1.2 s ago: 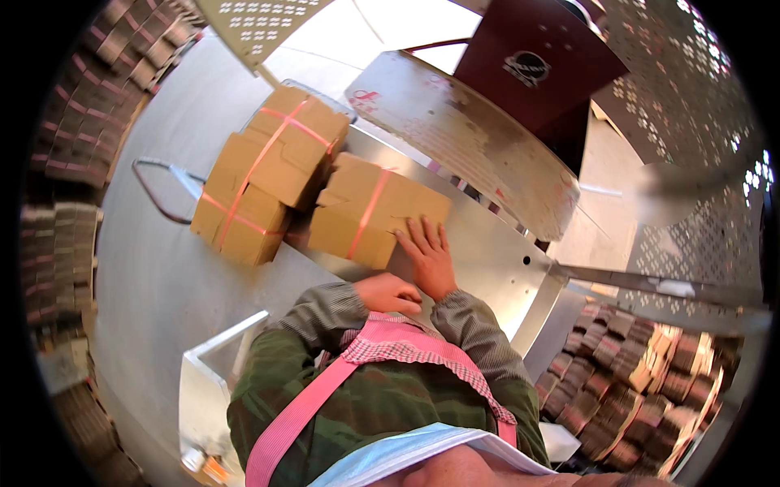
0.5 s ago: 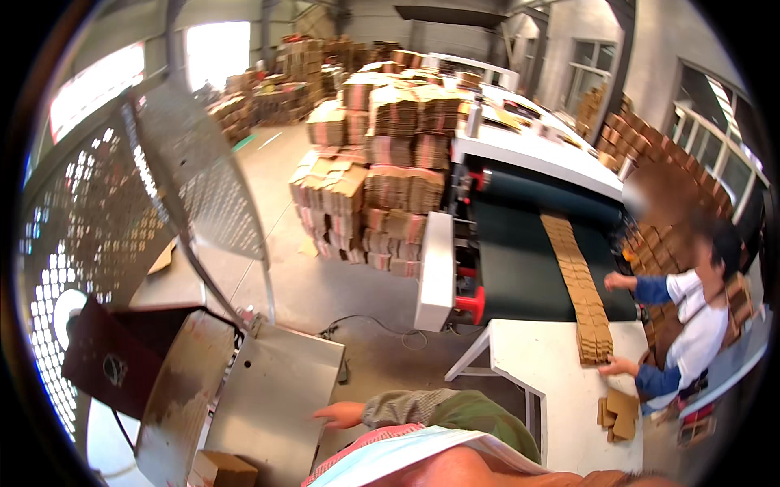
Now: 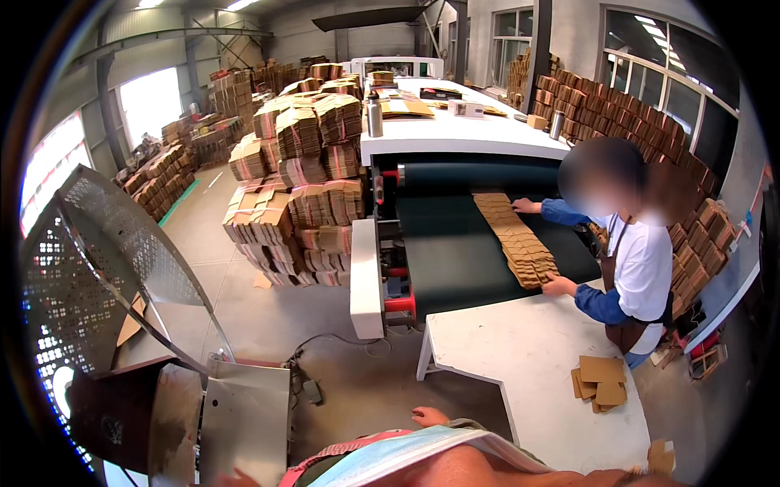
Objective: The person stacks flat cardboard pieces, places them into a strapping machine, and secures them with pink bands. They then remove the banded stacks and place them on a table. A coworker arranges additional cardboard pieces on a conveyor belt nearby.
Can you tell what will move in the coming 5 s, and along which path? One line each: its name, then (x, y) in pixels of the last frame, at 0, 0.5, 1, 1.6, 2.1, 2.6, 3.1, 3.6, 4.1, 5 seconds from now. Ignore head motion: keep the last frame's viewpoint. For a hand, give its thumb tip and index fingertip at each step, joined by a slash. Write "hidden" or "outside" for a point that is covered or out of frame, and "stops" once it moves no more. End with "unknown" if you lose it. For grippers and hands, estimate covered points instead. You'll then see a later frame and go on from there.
left hand: (253, 458)/(235, 460) (369, 386)/(361, 369) (438, 412)/(441, 393) (466, 385)/(465, 366) (462, 386)/(463, 368) (469, 381)/(467, 376) (472, 379)/(469, 379) (480, 374)/(482, 356) (467, 382)/(470, 361) (465, 371)/(465, 359)
right hand: (410, 418)/(411, 410) (438, 450)/(441, 447) (471, 459)/(474, 455) (555, 454)/(560, 449) (709, 422)/(716, 404) (704, 342)/(701, 328) (665, 325)/(688, 284) (544, 428)/(552, 427) (505, 477)/(521, 485) (509, 476)/(519, 485)

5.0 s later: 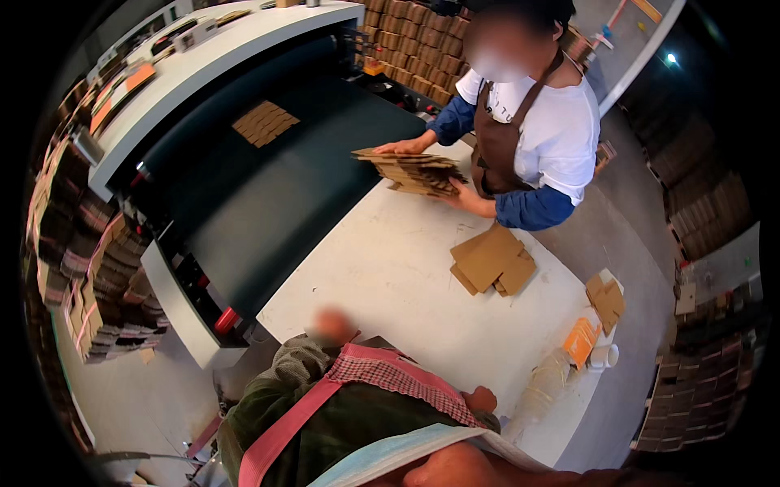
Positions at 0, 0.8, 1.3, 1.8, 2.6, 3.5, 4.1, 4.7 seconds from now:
left hand: (348, 315)/(338, 304) (346, 331)/(329, 310) (356, 331)/(338, 317) stops
right hand: (462, 397)/(478, 397) (457, 397)/(474, 397) (458, 395)/(474, 396) (458, 394)/(475, 395) (456, 395)/(469, 395) (459, 396)/(471, 382) (458, 399)/(468, 387) (462, 397)/(471, 391)

